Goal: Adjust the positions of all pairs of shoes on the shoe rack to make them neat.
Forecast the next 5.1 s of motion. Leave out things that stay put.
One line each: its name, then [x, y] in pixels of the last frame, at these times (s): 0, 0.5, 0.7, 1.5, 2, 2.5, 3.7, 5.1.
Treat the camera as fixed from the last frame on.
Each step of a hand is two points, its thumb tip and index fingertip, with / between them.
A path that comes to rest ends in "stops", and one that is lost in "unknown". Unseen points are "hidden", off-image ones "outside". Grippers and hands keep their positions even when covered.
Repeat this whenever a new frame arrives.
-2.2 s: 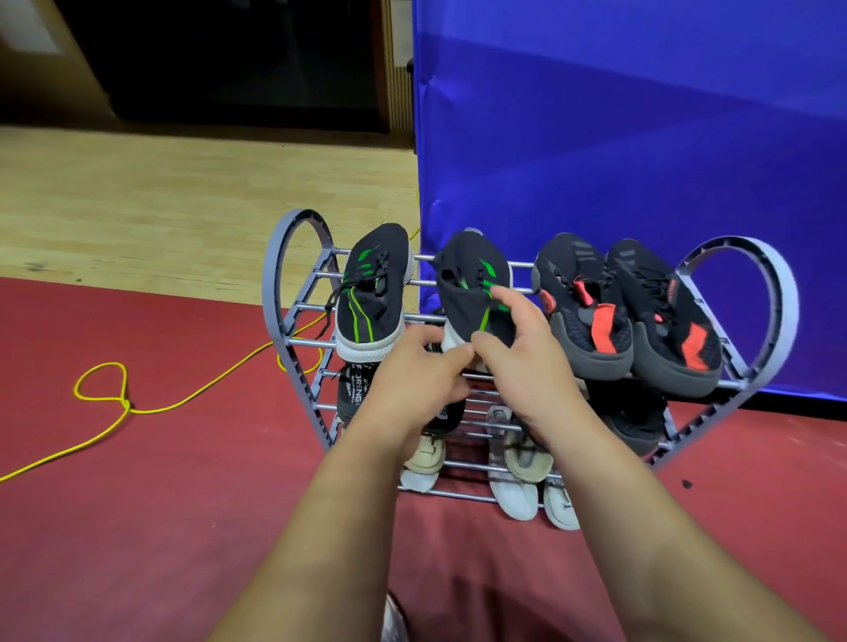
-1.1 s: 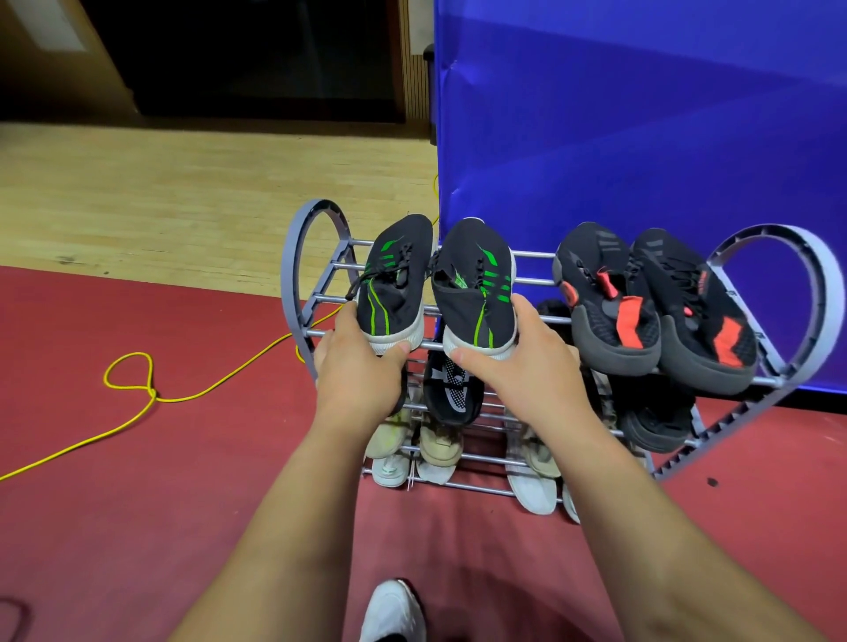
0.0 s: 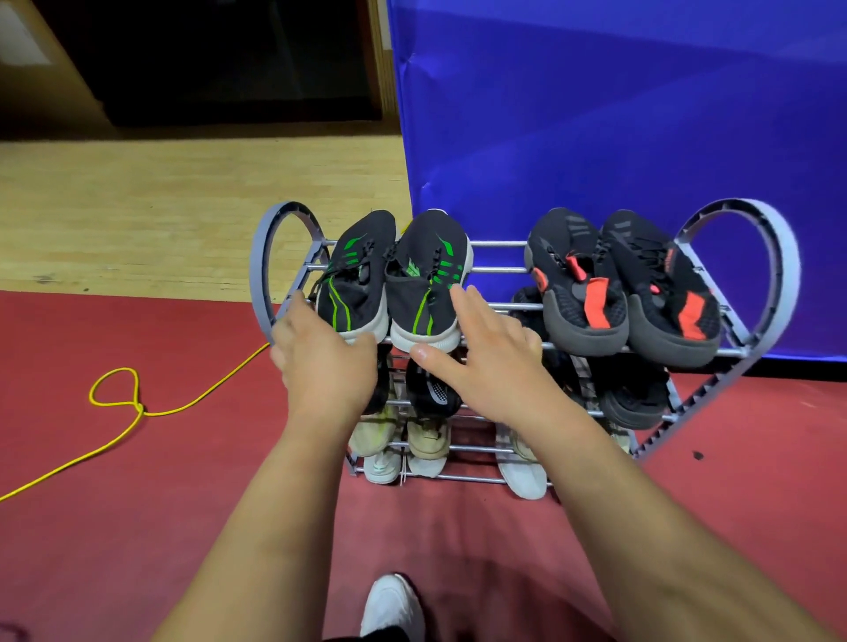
black shoe with gray sole: [572, 373] [572, 373] [572, 373] [572, 373] [558, 383] [544, 381] [501, 345] [670, 381]
black shoe with gray sole: [633, 392] [633, 392] [633, 392] [633, 392] [633, 392] [637, 389] [566, 384] [576, 387]
left hand: [367, 332]/[311, 295] [608, 334]/[542, 292] [631, 343]/[584, 310] [560, 345]/[555, 348] [579, 411]/[554, 409] [552, 414]/[543, 408] [484, 364]/[490, 355] [540, 370]/[544, 372]
right hand: [416, 347]/[450, 287] [687, 340]/[734, 291] [670, 351]/[698, 307] [790, 335]/[784, 371] [673, 448]/[677, 460] [664, 436]/[671, 449] [568, 406]/[575, 393] [665, 370]/[651, 365]

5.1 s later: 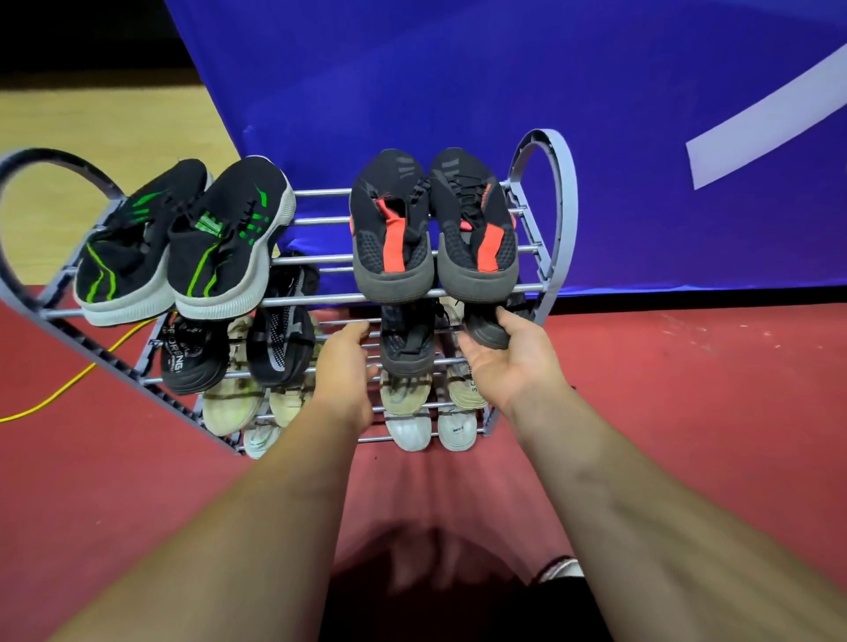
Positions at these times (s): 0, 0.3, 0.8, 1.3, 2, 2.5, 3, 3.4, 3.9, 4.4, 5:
black shoe with gray sole: [495, 322] [493, 320] [482, 332] [473, 333] [465, 331] stops
left hand: [368, 324]/[376, 326] [373, 327]/[384, 328] [418, 340]/[392, 338] [426, 365]/[397, 352] [428, 368]/[395, 355] [438, 362]/[397, 353] [424, 377]/[385, 357] [393, 398]/[366, 356] [244, 417]/[234, 409] [217, 381]/[164, 372] [211, 386]/[185, 364]
right hand: [486, 312]/[477, 308] [486, 309]/[477, 306] [469, 327]/[463, 344] [465, 366]/[507, 339] [450, 356]/[482, 337] [453, 358]/[478, 335] [507, 348]/[495, 352] [483, 426]/[491, 438] [287, 398]/[305, 415] [277, 358]/[295, 391] [269, 372]/[256, 386]

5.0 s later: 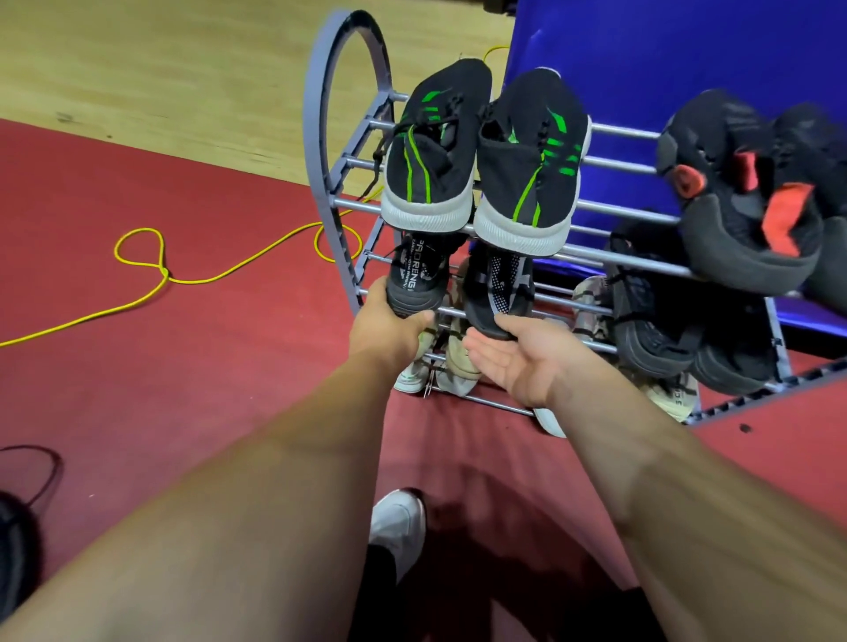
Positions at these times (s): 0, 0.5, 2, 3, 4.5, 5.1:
black sneaker with white lettering: [418, 271] [423, 269] [437, 273] [437, 273] [421, 272] [427, 275]
black sneaker with white lettering: [498, 291] [505, 285] [550, 349] [491, 320] [489, 294] [490, 294]
left hand: [428, 316]/[403, 285] [430, 314]/[389, 290] [450, 300]/[453, 319] [476, 353]/[476, 358] [412, 296]/[394, 279] [406, 297]/[403, 286]
right hand: [491, 320]/[471, 330] [502, 310]/[484, 318] [685, 375]/[660, 394] [551, 314]/[543, 324] [491, 321]/[494, 303] [496, 315]/[500, 294]

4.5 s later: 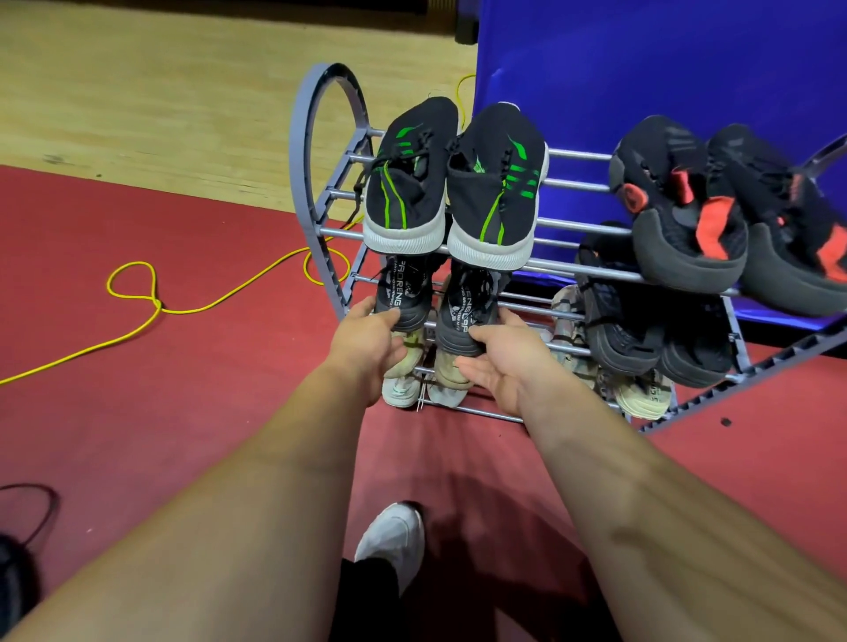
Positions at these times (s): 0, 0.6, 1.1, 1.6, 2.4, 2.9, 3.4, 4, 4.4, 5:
cream sneaker with heel lettering: [569, 324] [569, 324] [569, 324] [569, 324] [569, 324] [606, 381] [610, 383] [556, 408] [578, 431] [609, 379]
left hand: [397, 312]/[379, 298] [392, 314]/[388, 304] [386, 311]/[392, 316] [408, 354]/[403, 360] [588, 406]/[576, 406] [569, 376]/[568, 385] [572, 391]/[576, 388] [475, 384]/[485, 392] [490, 391]/[498, 399] [552, 362]/[559, 376]
right hand: [471, 332]/[473, 315] [477, 327]/[479, 307] [471, 318]/[479, 299] [498, 323]/[512, 307] [686, 445]/[679, 440] [645, 406]/[630, 412] [655, 411]/[644, 419] [629, 412]/[631, 417] [630, 444]/[624, 457] [613, 414]/[599, 420]

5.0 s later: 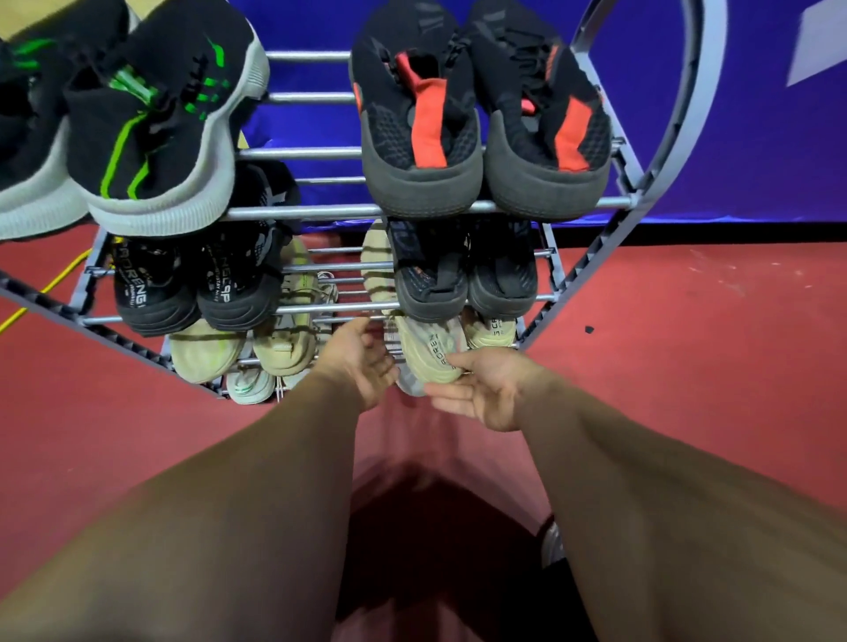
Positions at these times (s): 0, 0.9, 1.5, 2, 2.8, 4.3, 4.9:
cream sneaker with heel lettering: [421, 331] [428, 342] [429, 338] [431, 338] [405, 299] stops
beige sneaker with lime accents: [206, 351] [206, 351] [206, 351] [206, 351] [199, 350] [213, 464] [221, 407]
left hand: [375, 321]/[393, 334] [432, 350]/[434, 354] [431, 340]/[436, 346] [440, 340]/[444, 347] [188, 380]/[191, 391] [96, 514]/[143, 493] [170, 377]/[181, 378]
right hand: [445, 363]/[433, 373] [495, 322]/[483, 342] [486, 332]/[478, 343] [469, 335]/[469, 378] [311, 343]/[304, 384] [290, 435]/[287, 438] [252, 463]/[263, 491]

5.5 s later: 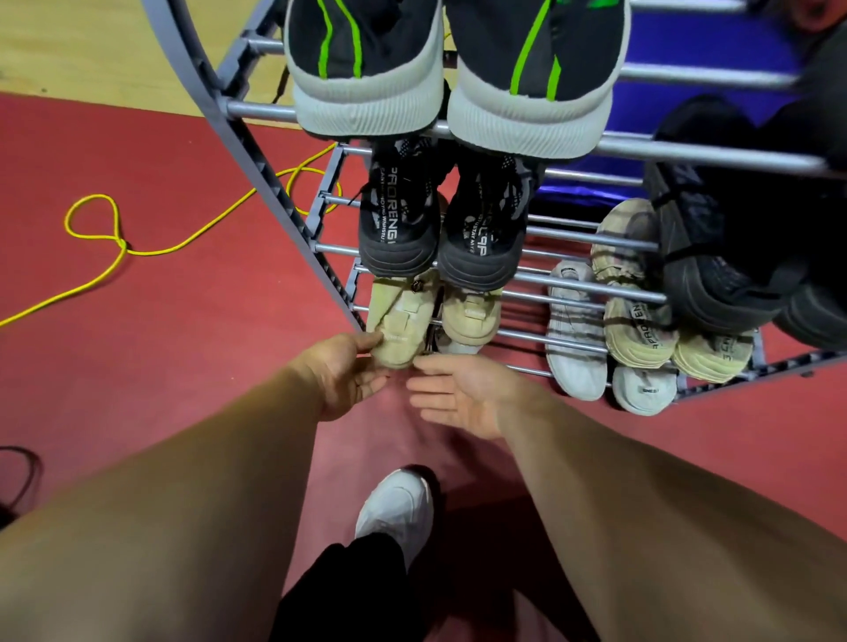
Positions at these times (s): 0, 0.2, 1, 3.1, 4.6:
beige sneaker with lime accents: [401, 320] [402, 315] [410, 296] stops
beige sneaker with lime accents: [471, 315] [474, 313] [468, 312] [461, 277] [461, 277]
white sneaker: [576, 331] [576, 331] [576, 331] [576, 331] [536, 384]
left hand: [384, 337]/[389, 348] [399, 343]/[398, 347] [403, 310]/[406, 318] [590, 420]/[600, 424] [518, 405]/[515, 421]
right hand: [411, 362]/[408, 372] [468, 313]/[446, 355] [466, 318]/[449, 348] [672, 438]/[677, 449] [590, 385]/[586, 390]

